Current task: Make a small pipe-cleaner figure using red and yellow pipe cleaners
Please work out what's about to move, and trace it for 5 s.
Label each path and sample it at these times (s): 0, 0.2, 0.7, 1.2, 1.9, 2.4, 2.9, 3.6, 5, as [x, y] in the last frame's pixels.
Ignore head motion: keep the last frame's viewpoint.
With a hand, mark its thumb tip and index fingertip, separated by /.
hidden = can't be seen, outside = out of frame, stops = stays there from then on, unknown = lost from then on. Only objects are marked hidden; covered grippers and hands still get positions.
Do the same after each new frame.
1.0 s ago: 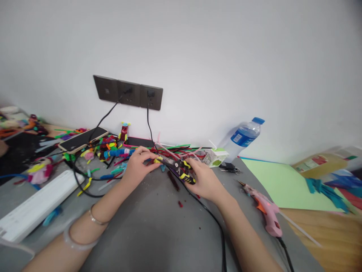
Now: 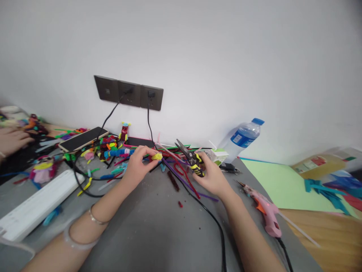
black and yellow pliers: [195, 162] [189, 167] [185, 171] [188, 171] [192, 166] [190, 168] [187, 172] [188, 169] [203, 171]
yellow and red pipe-cleaner figure: [157, 156] [158, 158] [159, 159] [159, 162] [161, 159] [160, 158] [160, 159] [161, 162] [160, 164]
left hand: [158, 159]/[154, 158] [159, 161]/[154, 160] [158, 162]/[154, 161] [160, 162]/[156, 162] [160, 162]/[160, 158] [160, 161]/[158, 155] [161, 163]/[158, 158] [160, 163]/[158, 161] [163, 166]/[163, 159]
right hand: [194, 173]/[191, 159] [190, 177]/[186, 162] [188, 180]/[183, 168] [188, 178]/[186, 169] [192, 176]/[188, 161] [191, 178]/[187, 162] [189, 182]/[184, 167] [190, 176]/[186, 166] [204, 179]/[203, 168]

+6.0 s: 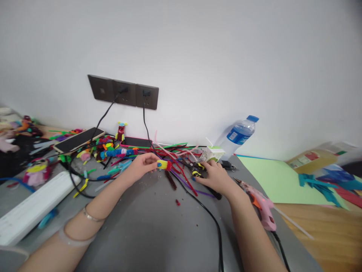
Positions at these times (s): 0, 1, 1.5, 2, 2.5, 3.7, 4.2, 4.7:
yellow and red pipe-cleaner figure: [164, 165] [170, 173] [174, 169] [167, 164] [170, 169] stops
left hand: [161, 164]/[160, 163] [165, 166]/[162, 170] [168, 174]/[167, 168] [165, 165]/[165, 162] [167, 169]/[167, 167] [167, 171]/[168, 168] [166, 171]/[168, 167] [166, 172]/[167, 171]
right hand: [196, 176]/[199, 165] [175, 174]/[172, 171] [177, 167]/[177, 163] [176, 170]/[175, 156] [176, 173]/[174, 165] [176, 173]/[173, 166] [175, 173]/[173, 154] [176, 169]/[173, 162]

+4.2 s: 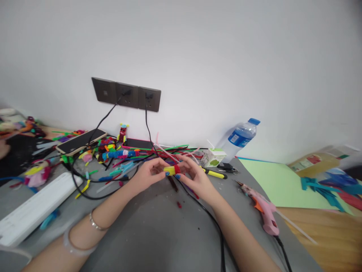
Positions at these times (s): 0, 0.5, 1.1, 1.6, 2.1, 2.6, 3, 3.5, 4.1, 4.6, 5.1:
yellow and red pipe-cleaner figure: [172, 171] [172, 171] [172, 172] [161, 159] [151, 148] [131, 142] [157, 151] [159, 153] [157, 150] [160, 155] [164, 159]
long red pipe cleaner: hidden hidden hidden hidden [186, 177] [186, 177] [186, 177] [184, 168] [201, 146] [201, 153] [195, 153]
left hand: [167, 173]/[170, 169] [167, 174]/[169, 172] [166, 176]/[168, 174] [162, 165]/[160, 157] [154, 153]/[150, 148] [138, 145]/[132, 146] [158, 156]/[154, 152] [159, 159]/[158, 152] [159, 155]/[157, 150] [162, 158]/[164, 153] [165, 163]/[167, 160]
right hand: [177, 175]/[175, 156] [178, 171]/[175, 164] [178, 170]/[175, 167] [178, 175]/[185, 181] [203, 158]/[202, 168] [237, 151]/[232, 146] [223, 153]/[210, 150] [184, 170]/[181, 168] [206, 151]/[203, 150] [204, 152]/[202, 155] [198, 156]/[196, 153]

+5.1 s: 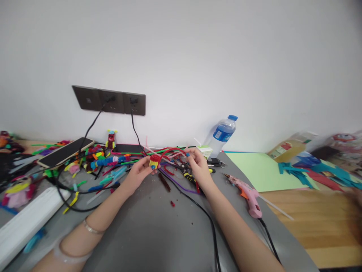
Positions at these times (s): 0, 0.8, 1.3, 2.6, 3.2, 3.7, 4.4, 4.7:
yellow and red pipe-cleaner figure: [154, 162] [156, 163] [158, 166] [157, 169] [158, 170] [155, 166] stops
long red pipe cleaner: [183, 153] [173, 147] [179, 148] [178, 149] [179, 149] [184, 144] [223, 141] [227, 158]
left hand: [156, 166]/[158, 163] [157, 167]/[158, 163] [160, 170]/[161, 167] [163, 176]/[165, 174] [164, 177]/[163, 178] [161, 172]/[162, 171] [159, 170]/[160, 167] [155, 164]/[158, 171]
right hand: [186, 155]/[185, 152] [177, 162]/[177, 153] [181, 157]/[184, 153] [180, 158]/[184, 155] [185, 154]/[185, 154] [188, 153]/[191, 151] [199, 147]/[195, 145] [204, 145]/[199, 147]

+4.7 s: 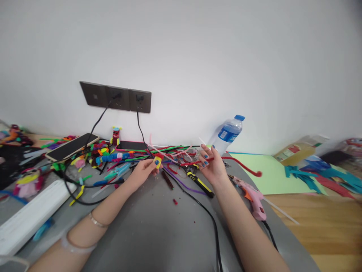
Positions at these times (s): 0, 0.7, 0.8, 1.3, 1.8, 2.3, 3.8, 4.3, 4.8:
yellow and red pipe-cleaner figure: [157, 162] [164, 176] [164, 174] [160, 178] [152, 178] stops
long red pipe cleaner: [233, 159] [194, 152] [191, 165] [194, 149] [183, 158] [179, 162] [174, 153] [173, 155] [173, 156]
left hand: [159, 161]/[161, 169] [165, 174]/[161, 185] [164, 174]/[162, 181] [159, 172]/[156, 174] [159, 166]/[161, 170] [169, 171]/[165, 182] [168, 169]/[170, 178] [174, 179]/[178, 183] [173, 179]/[179, 183]
right hand: [209, 144]/[203, 147] [185, 158]/[182, 155] [184, 158]/[180, 157] [197, 148]/[198, 156] [185, 155]/[187, 160] [181, 160]/[181, 160] [179, 162]/[179, 163] stops

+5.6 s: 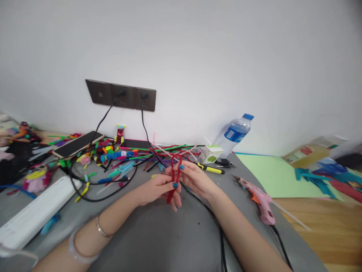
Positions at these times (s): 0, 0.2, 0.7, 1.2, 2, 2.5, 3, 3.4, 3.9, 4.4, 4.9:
long red pipe cleaner: [176, 171] [175, 174] [176, 175] [177, 178] [178, 168] [181, 166] [178, 168] [179, 167] [181, 179] [188, 188] [184, 178]
left hand: [179, 183]/[177, 192] [178, 180]/[174, 190] [177, 182]/[174, 190] [180, 186]/[176, 196] [175, 177]/[172, 185] [177, 178]/[170, 185] [178, 181]/[164, 188] [177, 181]/[164, 189] [178, 183]/[163, 197] [183, 195]/[167, 203] [178, 182]/[175, 194]
right hand: [180, 166]/[175, 169] [181, 163]/[176, 163] [183, 160]/[184, 156] [186, 159]/[185, 160] [189, 156]/[189, 159] [173, 172]/[172, 171] [174, 168]/[172, 173] [179, 164]/[178, 166] [197, 166]/[196, 175] [205, 173]/[204, 182] [184, 169]/[184, 166]

